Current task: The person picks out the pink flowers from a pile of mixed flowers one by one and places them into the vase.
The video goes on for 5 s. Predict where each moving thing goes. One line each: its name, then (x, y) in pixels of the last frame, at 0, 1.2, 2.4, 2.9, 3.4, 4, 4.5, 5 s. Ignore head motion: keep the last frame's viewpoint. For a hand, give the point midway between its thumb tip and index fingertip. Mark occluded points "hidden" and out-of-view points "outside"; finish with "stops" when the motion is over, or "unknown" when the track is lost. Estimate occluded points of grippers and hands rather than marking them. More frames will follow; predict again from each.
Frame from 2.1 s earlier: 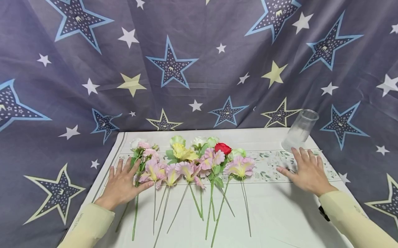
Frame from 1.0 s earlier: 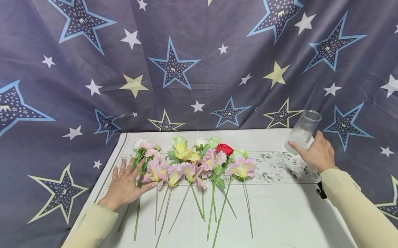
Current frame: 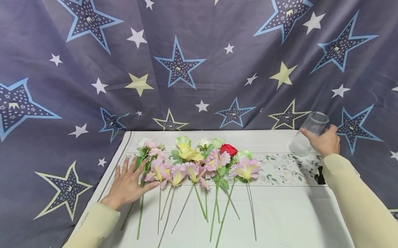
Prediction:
clear glass vase: (308, 134) (309, 135) (301, 139) (294, 143) (288, 149) (285, 154) (283, 157) (282, 158)
right hand: (310, 127) (311, 126) (303, 130) (295, 134) (290, 139) (286, 143) (284, 146) (283, 149)

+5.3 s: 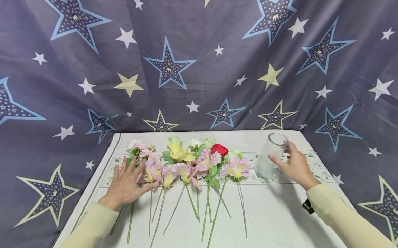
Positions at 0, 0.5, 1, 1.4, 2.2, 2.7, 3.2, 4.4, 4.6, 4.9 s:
pale pink peony stem with two blooms and a bud: (145, 152) (145, 152) (145, 152) (145, 152) (145, 152) (145, 152) (145, 152) (153, 127) (160, 123) (168, 119)
right hand: (271, 147) (278, 142) (263, 149) (243, 165) (238, 173) (239, 174) (239, 173) (238, 178) stops

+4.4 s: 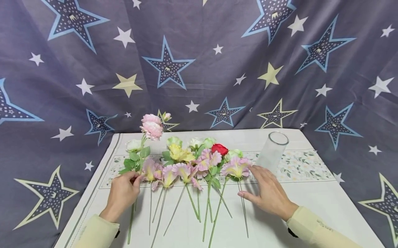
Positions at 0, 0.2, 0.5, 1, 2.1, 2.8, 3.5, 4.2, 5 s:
pale pink peony stem with two blooms and a bud: (152, 127) (159, 123) (167, 119) (180, 115) (206, 110) (218, 110) (224, 111) (231, 112) (259, 94)
left hand: (138, 177) (146, 175) (156, 173) (174, 171) (204, 168) (215, 168) (219, 168) (220, 169) (217, 171)
right hand: (239, 178) (238, 178) (237, 179) (235, 179) (230, 176) (218, 178) (216, 175) (223, 175) (239, 159)

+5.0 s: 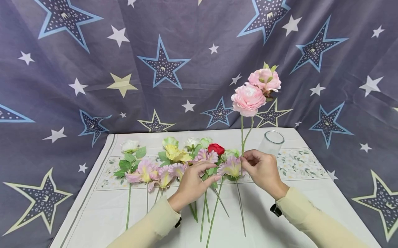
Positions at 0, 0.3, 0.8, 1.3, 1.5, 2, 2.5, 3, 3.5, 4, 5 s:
pale pink peony stem with two blooms and a bud: (255, 93) (261, 87) (271, 80) (284, 69) (289, 65) (311, 51) (328, 45) (322, 55) (313, 71) (305, 76) (275, 92)
left hand: (214, 171) (212, 171) (210, 173) (210, 176) stops
right hand: (236, 158) (241, 154) (247, 147) (255, 140) (257, 137) (268, 127) (275, 118) (275, 122) (271, 128) (270, 133) (268, 135)

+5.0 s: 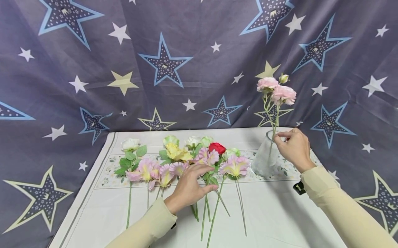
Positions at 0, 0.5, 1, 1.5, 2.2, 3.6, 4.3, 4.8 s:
pale pink peony stem with two blooms and a bud: (277, 92) (285, 110) (280, 107) stops
left hand: (211, 177) (211, 177) (209, 177) (205, 176) (201, 176) (177, 179) (145, 188) (143, 198)
right hand: (270, 135) (272, 136) (274, 139) (262, 145) (249, 155) (237, 167) (239, 166) (240, 166)

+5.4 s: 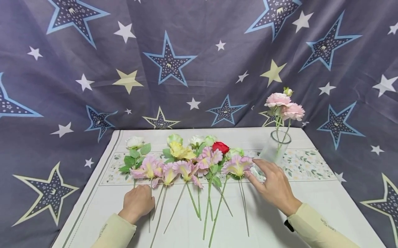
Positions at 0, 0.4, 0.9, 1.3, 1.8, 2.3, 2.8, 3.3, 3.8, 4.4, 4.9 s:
pink-lilac flower with yellow center: (150, 167) (150, 162) (150, 149) (154, 140) (169, 134) (191, 131) (208, 130) (218, 130) (220, 132) (222, 135) (224, 137)
left hand: (145, 197) (140, 193) (145, 184) (154, 176) (170, 169) (188, 167) (201, 166) (210, 166) (217, 168) (222, 169) (223, 170)

